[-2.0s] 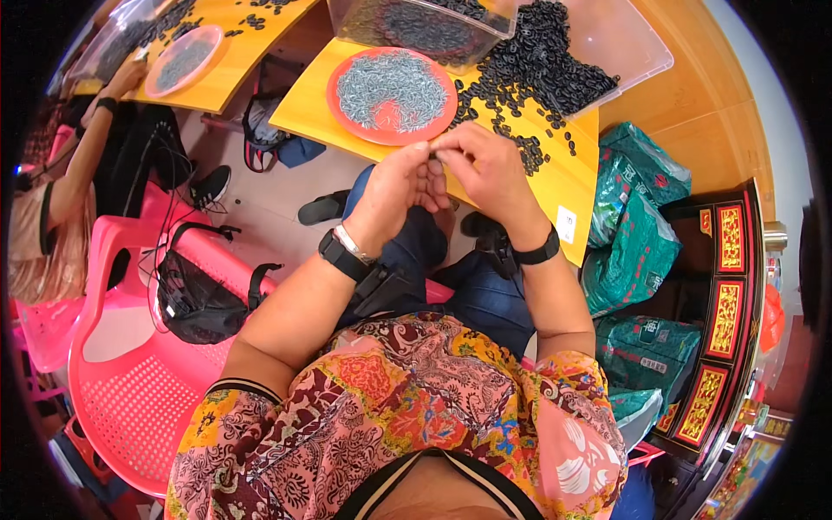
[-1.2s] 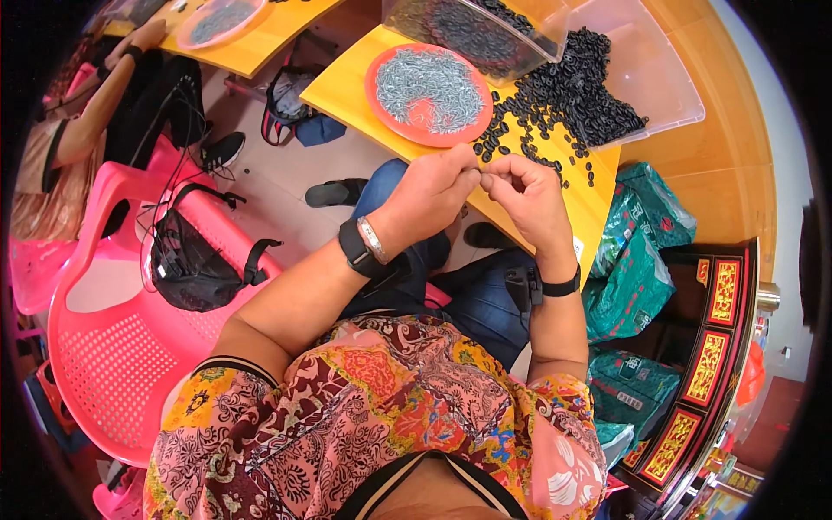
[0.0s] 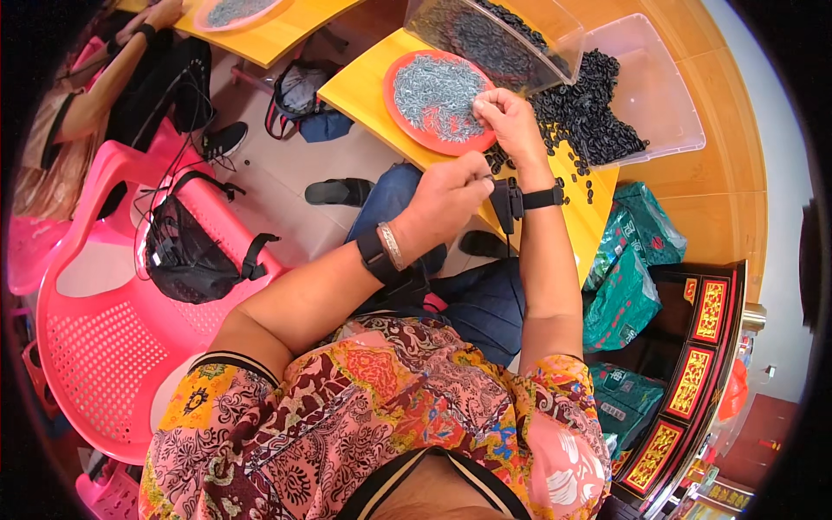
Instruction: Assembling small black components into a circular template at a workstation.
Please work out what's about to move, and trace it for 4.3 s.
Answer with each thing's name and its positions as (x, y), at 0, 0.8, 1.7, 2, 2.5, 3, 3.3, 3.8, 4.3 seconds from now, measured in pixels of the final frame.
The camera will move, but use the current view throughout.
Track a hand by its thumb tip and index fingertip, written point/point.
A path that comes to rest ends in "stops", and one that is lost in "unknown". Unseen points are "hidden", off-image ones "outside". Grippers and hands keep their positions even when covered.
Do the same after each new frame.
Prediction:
small black plastic insert: (490, 177) (493, 183) (492, 183) (486, 173) (480, 166) (492, 182) (493, 181) (477, 162) (479, 167)
thin metal pin: hidden hidden hidden hidden hidden hidden hidden (492, 129) (485, 160)
left hand: (489, 186)/(483, 189) (487, 190)/(482, 192) (488, 189)/(483, 191) (484, 181)/(483, 185) (475, 172)/(475, 176) (491, 189)/(487, 193) (490, 189)/(486, 193) (472, 165)/(475, 171) (475, 170)/(472, 177)
right hand: (475, 102)/(475, 104) (454, 126)/(458, 120) (466, 111)/(468, 109) (476, 111)/(473, 107) (496, 118)/(494, 113) (443, 129)/(447, 124) (449, 121)/(449, 119) (500, 125)/(491, 126) (495, 163)/(490, 163)

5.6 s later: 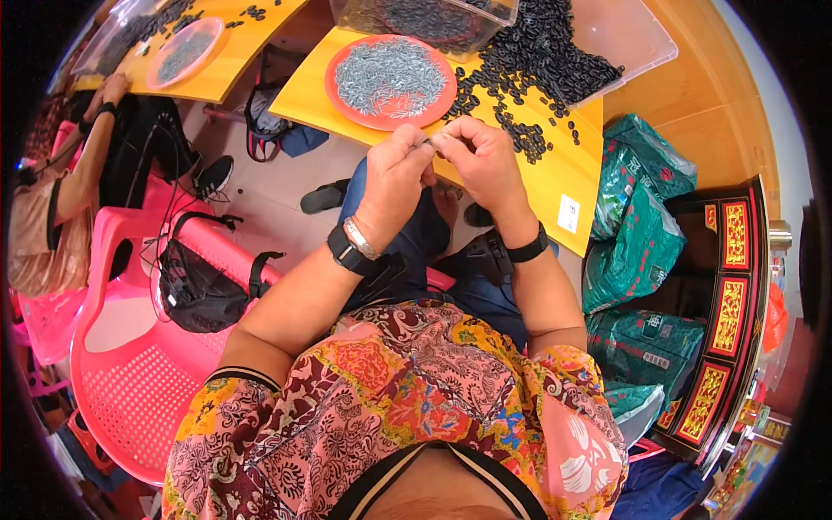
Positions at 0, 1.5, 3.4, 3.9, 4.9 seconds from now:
small black plastic insert: (430, 143) (428, 142) (436, 158) (446, 170) (444, 161)
thin metal pin: (432, 140) (426, 139) (436, 155) (446, 167) (443, 158)
black oval plastic shell: hidden (541, 122) (450, 178) (453, 181) (457, 171)
left hand: (429, 147)/(429, 158) (422, 141)/(424, 154) (431, 155)/(435, 159) (440, 168)/(444, 170) (436, 158)/(442, 164)
right hand: (439, 139)/(442, 145) (544, 118)/(542, 110) (459, 187)/(455, 175) (464, 182)/(455, 174) (464, 179)/(459, 165)

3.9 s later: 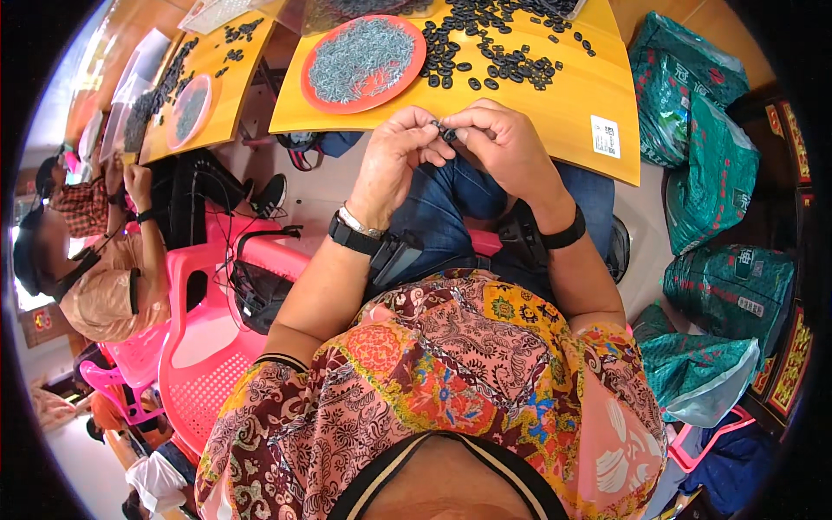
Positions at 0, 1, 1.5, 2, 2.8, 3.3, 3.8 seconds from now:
black oval plastic shell: (450, 134) (448, 122) (444, 124) (459, 118) (458, 119) (448, 123) (445, 125)
left hand: (428, 125)/(434, 126) (414, 117)/(424, 121) (416, 117)/(423, 119) (435, 125)/(442, 127) (442, 133)/(446, 142) stops
right hand: (461, 131)/(449, 126) (458, 127)/(449, 115) (461, 128)/(454, 118) (468, 120)/(457, 110) (469, 118)/(461, 114) (455, 135)/(448, 120) (449, 143)/(445, 119)

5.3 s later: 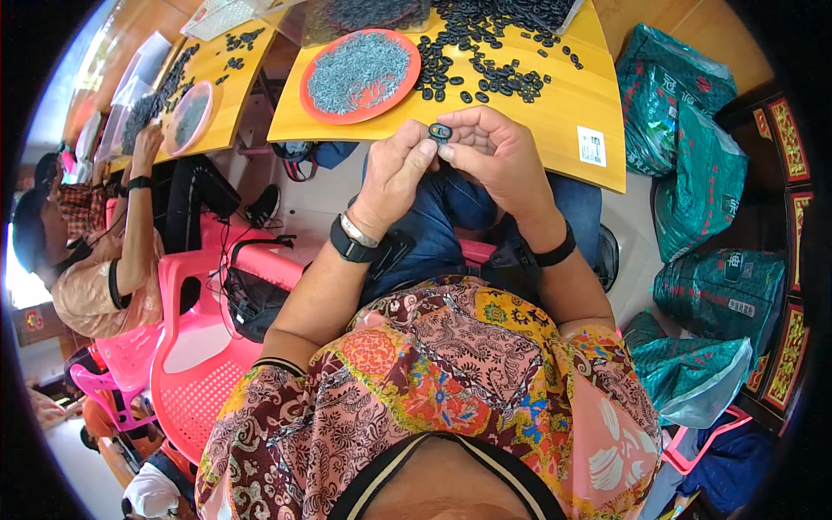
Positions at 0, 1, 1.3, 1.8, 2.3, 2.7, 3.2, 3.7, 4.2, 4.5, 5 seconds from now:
black oval plastic shell: (439, 131) (440, 136) (437, 135) (441, 134) (441, 140) (440, 150) (450, 118) hidden hidden hidden hidden
left hand: (430, 147)/(429, 147) (431, 147)/(433, 160) (428, 144)/(429, 160) (434, 148)/(428, 134) (435, 150)/(430, 140) (435, 154)/(433, 147) (426, 135)/(428, 137) (405, 117)/(408, 122) stops
right hand: (449, 148)/(439, 124) (452, 145)/(437, 128) (444, 152)/(438, 129) (449, 156)/(440, 126) (448, 160)/(439, 135) (448, 162)/(438, 143) (456, 124)/(448, 103) outside (495, 56)/(496, 52) stops

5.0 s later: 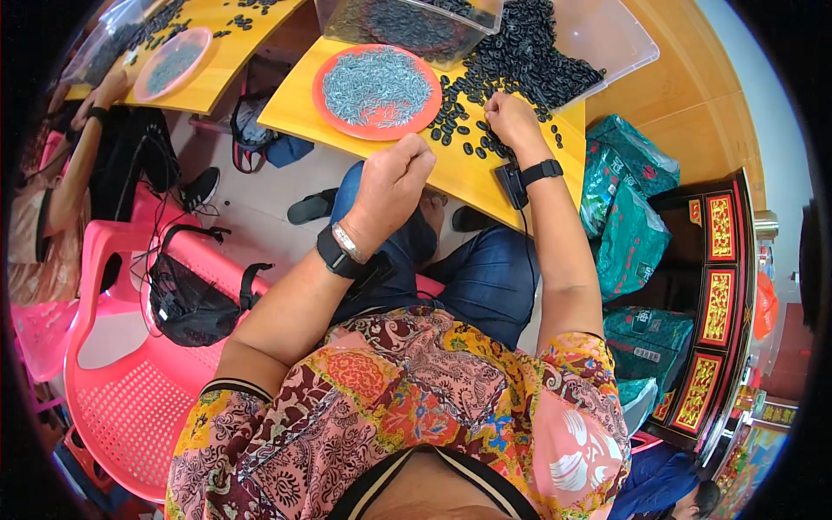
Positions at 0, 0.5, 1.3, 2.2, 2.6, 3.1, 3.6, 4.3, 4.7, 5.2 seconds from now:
small black plastic insert: hidden (424, 148) (430, 151) (440, 156) (442, 154) (428, 147) (423, 147) (428, 150) stops
thin metal pin: hidden hidden hidden hidden hidden (417, 99) (431, 129) (426, 140) stops
right hand: (490, 113)/(492, 110) (430, 149)/(426, 141) (421, 119)/(416, 115) (385, 111)/(387, 112) (382, 115)/(385, 115) (418, 93)/(415, 86) (446, 125)/(437, 123) (435, 140)/(433, 146) (438, 140)/(438, 146) (434, 146)/(436, 150)

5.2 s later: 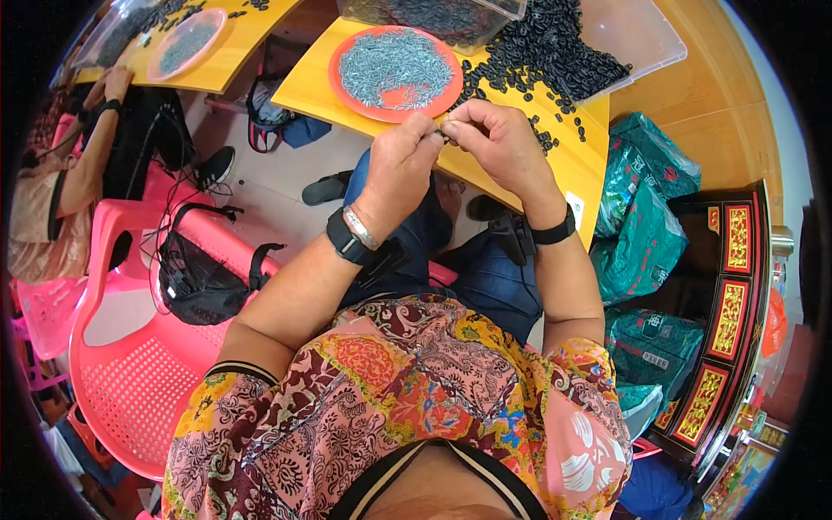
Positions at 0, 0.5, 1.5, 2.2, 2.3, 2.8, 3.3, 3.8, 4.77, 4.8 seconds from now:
small black plastic insert: (442, 135) (436, 128) (436, 143) (431, 132) (430, 130) (434, 132) (436, 136) (450, 150) stops
thin metal pin: (441, 127) (434, 125) (437, 140) (430, 129) (429, 127) (433, 129) (435, 134) (449, 147) stops
black oval plastic shell: hidden hidden hidden hidden hidden (503, 111) (485, 140) (462, 163) stops
right hand: (449, 128)/(451, 133) (447, 126)/(436, 123) (452, 141)/(449, 141) (514, 109)/(514, 102) (505, 112)/(505, 106) (503, 119)/(500, 101) (485, 152)/(483, 130) (463, 176)/(460, 153) (471, 163)/(462, 161) (473, 163)/(464, 160)

